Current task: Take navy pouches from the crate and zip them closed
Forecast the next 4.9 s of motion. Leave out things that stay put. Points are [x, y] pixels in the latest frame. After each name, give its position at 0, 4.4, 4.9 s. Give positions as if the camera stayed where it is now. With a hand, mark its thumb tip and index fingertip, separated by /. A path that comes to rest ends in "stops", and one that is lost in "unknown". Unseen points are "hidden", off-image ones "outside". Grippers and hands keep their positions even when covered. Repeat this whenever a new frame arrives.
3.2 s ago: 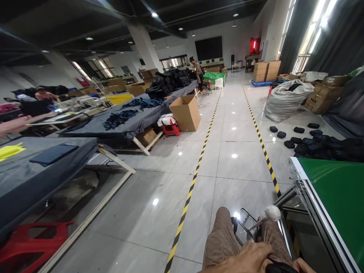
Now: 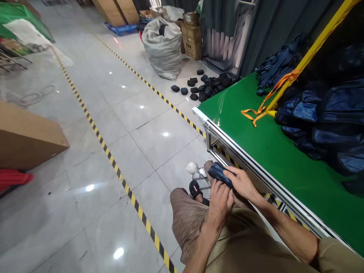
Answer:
navy zip pouch: [220, 174] [192, 171] [193, 169]
left hand: [229, 191]/[233, 191] [182, 172]/[189, 174] [190, 168]/[194, 176]
right hand: [224, 170]/[219, 171] [196, 167]/[202, 171] unknown

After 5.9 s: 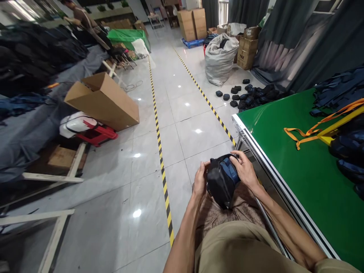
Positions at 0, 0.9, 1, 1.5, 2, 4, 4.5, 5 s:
navy zip pouch: [222, 180] [232, 216] [231, 217] [230, 216] [236, 210] hidden hidden hidden
navy zip pouch: hidden hidden hidden hidden hidden hidden outside [332, 168]
right hand: [230, 158]/[229, 157] [230, 204]/[230, 204] [233, 201]/[230, 199] [241, 211]/[242, 205] [243, 187]/[242, 194] unknown

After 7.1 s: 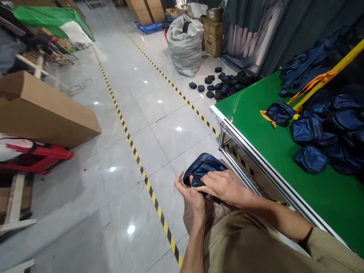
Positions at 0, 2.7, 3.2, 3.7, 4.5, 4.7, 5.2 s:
navy zip pouch: [205, 172] hidden hidden [213, 169] [229, 200] [232, 206] [226, 208]

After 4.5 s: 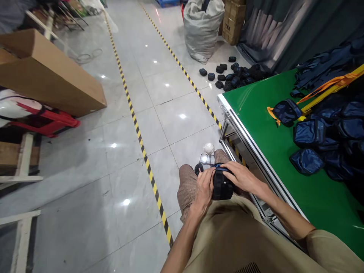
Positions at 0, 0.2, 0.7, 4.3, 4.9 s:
navy zip pouch: [307, 161] [307, 161] [307, 161] [251, 158] [244, 160]
left hand: [213, 174]/[218, 170] [218, 178]/[218, 175] [209, 179]/[211, 187] [228, 149]/[237, 158] [237, 169]/[239, 171]
right hand: [224, 173]/[218, 168] [223, 176]/[221, 181] [223, 178]/[218, 176] [254, 179]/[247, 169] [241, 160]/[240, 170]

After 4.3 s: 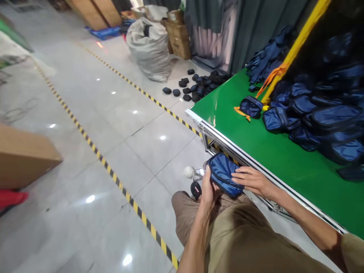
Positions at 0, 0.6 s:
left hand: [208, 166]/[220, 170] [224, 182]/[228, 181]
right hand: [242, 186]/[233, 179] [224, 172]/[227, 182]

